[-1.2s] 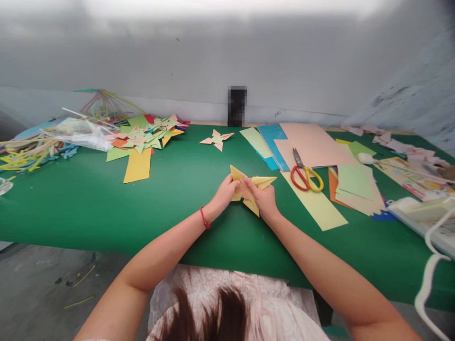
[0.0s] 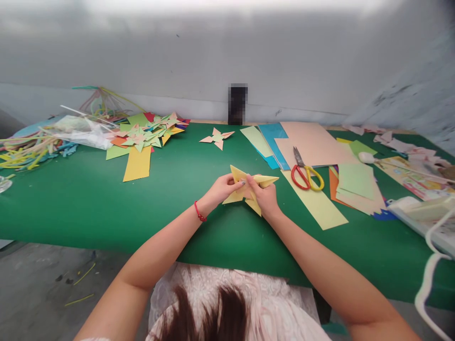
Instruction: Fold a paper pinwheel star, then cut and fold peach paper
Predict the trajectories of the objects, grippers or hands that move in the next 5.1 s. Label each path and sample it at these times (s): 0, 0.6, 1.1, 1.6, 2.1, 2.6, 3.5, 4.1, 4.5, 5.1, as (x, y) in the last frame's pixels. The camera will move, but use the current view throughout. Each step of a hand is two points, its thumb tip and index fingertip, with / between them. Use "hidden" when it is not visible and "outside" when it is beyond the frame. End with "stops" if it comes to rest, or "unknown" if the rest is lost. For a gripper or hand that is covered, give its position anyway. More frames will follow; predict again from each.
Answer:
left hand: (248, 183)/(250, 179) (244, 179)/(240, 184) (245, 183)/(244, 178) (245, 184)/(245, 179) (244, 183)/(241, 182) (243, 181)/(237, 186) (241, 178)/(239, 180) (234, 167)/(231, 173) (242, 177)/(238, 181) (237, 177)/(234, 180)
right hand: (249, 177)/(248, 181) (249, 177)/(247, 180) (248, 177)/(246, 180) (249, 177)/(247, 179) (248, 178)/(246, 180) (247, 179)/(245, 180) (242, 183)/(243, 182) (237, 187)/(240, 189) (246, 180)/(244, 180) (252, 174)/(247, 180)

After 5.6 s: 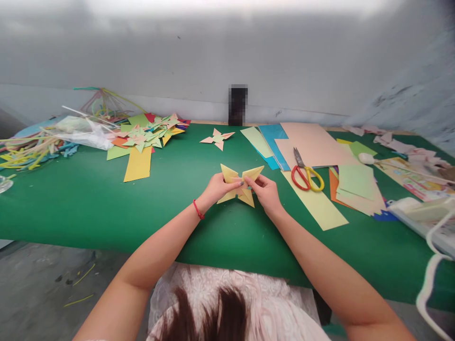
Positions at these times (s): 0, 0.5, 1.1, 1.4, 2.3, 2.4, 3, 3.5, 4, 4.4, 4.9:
yellow and peach paper pinwheel star: (240, 185) (240, 186) (247, 173) (251, 170) (242, 171) stops
left hand: (244, 183)/(241, 181) (244, 185)/(242, 182) (238, 172)/(234, 164) (241, 172)/(248, 176) (243, 179)/(244, 171) (243, 179)/(243, 173) (243, 179)/(243, 173) (242, 181)/(243, 176) (243, 179)/(243, 172) (242, 179)/(244, 174) (242, 178)/(244, 176)
right hand: (247, 179)/(245, 176) (247, 180)/(244, 176) (256, 173)/(256, 169) (261, 174)/(258, 169) (246, 181)/(246, 178) (247, 180)/(247, 179) (249, 177)/(249, 179) stops

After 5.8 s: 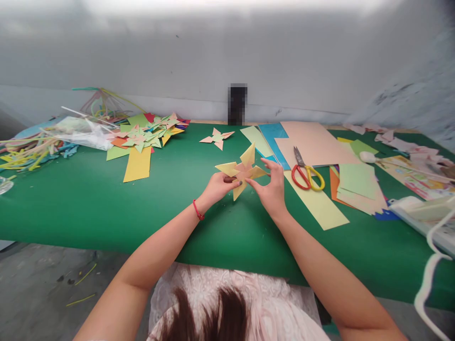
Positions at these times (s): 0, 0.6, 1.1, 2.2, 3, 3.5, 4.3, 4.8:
yellow and peach paper pinwheel star: (244, 171) (244, 177) (241, 177) (240, 176) (242, 180) (242, 181) (240, 183) (239, 184)
left hand: (243, 183)/(244, 176) (242, 183)/(241, 181) (244, 184)/(242, 178) (243, 180)/(242, 177) (240, 177)/(239, 172) (236, 171)/(240, 167) (237, 172)/(237, 172) (239, 175)/(237, 174)
right hand: (249, 178)/(260, 161) (249, 178)/(249, 178) (249, 179)/(247, 180) (249, 179)/(247, 181) (246, 180)/(244, 176) (248, 179)/(244, 174) (245, 181)/(241, 177) (245, 180)/(241, 178)

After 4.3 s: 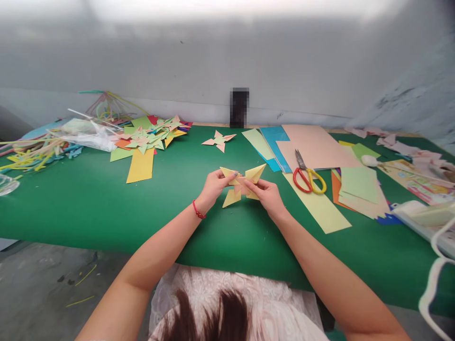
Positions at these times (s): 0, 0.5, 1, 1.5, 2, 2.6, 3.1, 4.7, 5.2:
yellow and peach paper pinwheel star: (242, 185) (241, 186) (242, 187) (241, 187) (241, 188) (250, 181) (249, 181) (227, 141) (227, 141)
left hand: (239, 174)/(239, 174) (241, 177)/(239, 176) (242, 178)/(240, 178) (241, 176)/(237, 179) (239, 175)/(236, 178) (247, 186)/(246, 186) (220, 159)/(232, 173) unknown
right hand: (247, 183)/(243, 179) (247, 182)/(243, 180) (249, 182)/(245, 181) (248, 182)/(244, 180) (252, 178)/(254, 190) (262, 175)/(260, 184) (255, 181)/(249, 178) (285, 156)/(282, 154) (281, 140)/(282, 138)

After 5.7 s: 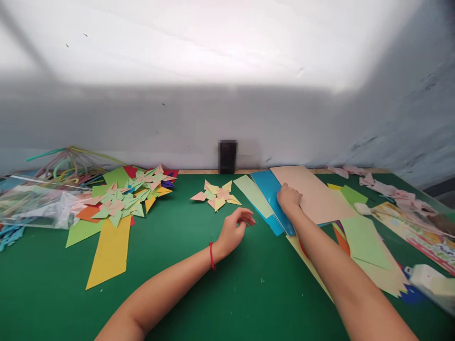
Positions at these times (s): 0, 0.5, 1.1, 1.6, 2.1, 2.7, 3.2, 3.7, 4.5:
peach paper sheet: hidden hidden (295, 174) (296, 168) (248, 189) (235, 241) (233, 241) (233, 243) (238, 238)
peach paper sheet: (312, 191) (308, 185) (323, 199) (302, 189) stops
left hand: (243, 225)/(254, 216) (232, 231)/(242, 226) (225, 229)/(230, 218) (223, 227)/(227, 217) (206, 218)/(208, 214) (199, 232)/(196, 218) (197, 230)/(195, 217) (195, 230)/(195, 219) (198, 231)/(198, 226)

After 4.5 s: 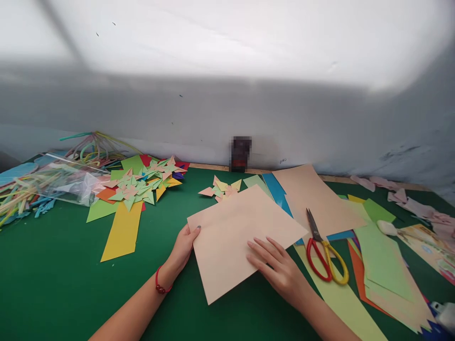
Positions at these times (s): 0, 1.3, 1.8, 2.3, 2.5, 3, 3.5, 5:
peach paper sheet: (242, 237) (253, 229) stops
red and yellow scissors: (321, 246) (321, 246) (321, 246) (321, 246) (321, 246) (318, 237) (329, 234) (320, 236)
left hand: (203, 225)/(203, 220) (238, 260)/(249, 246) (240, 262)/(250, 246) (236, 257)/(241, 238) (234, 254)/(242, 239) (232, 251)/(242, 238) (229, 251)/(242, 238) (240, 263)/(243, 239)
right hand: (263, 264)/(246, 258) (272, 240)/(274, 246) (272, 240)/(271, 245) (273, 239)/(273, 242) (275, 239)/(273, 240) (308, 239)/(314, 229) (322, 232)/(321, 225) (252, 215)/(255, 220)

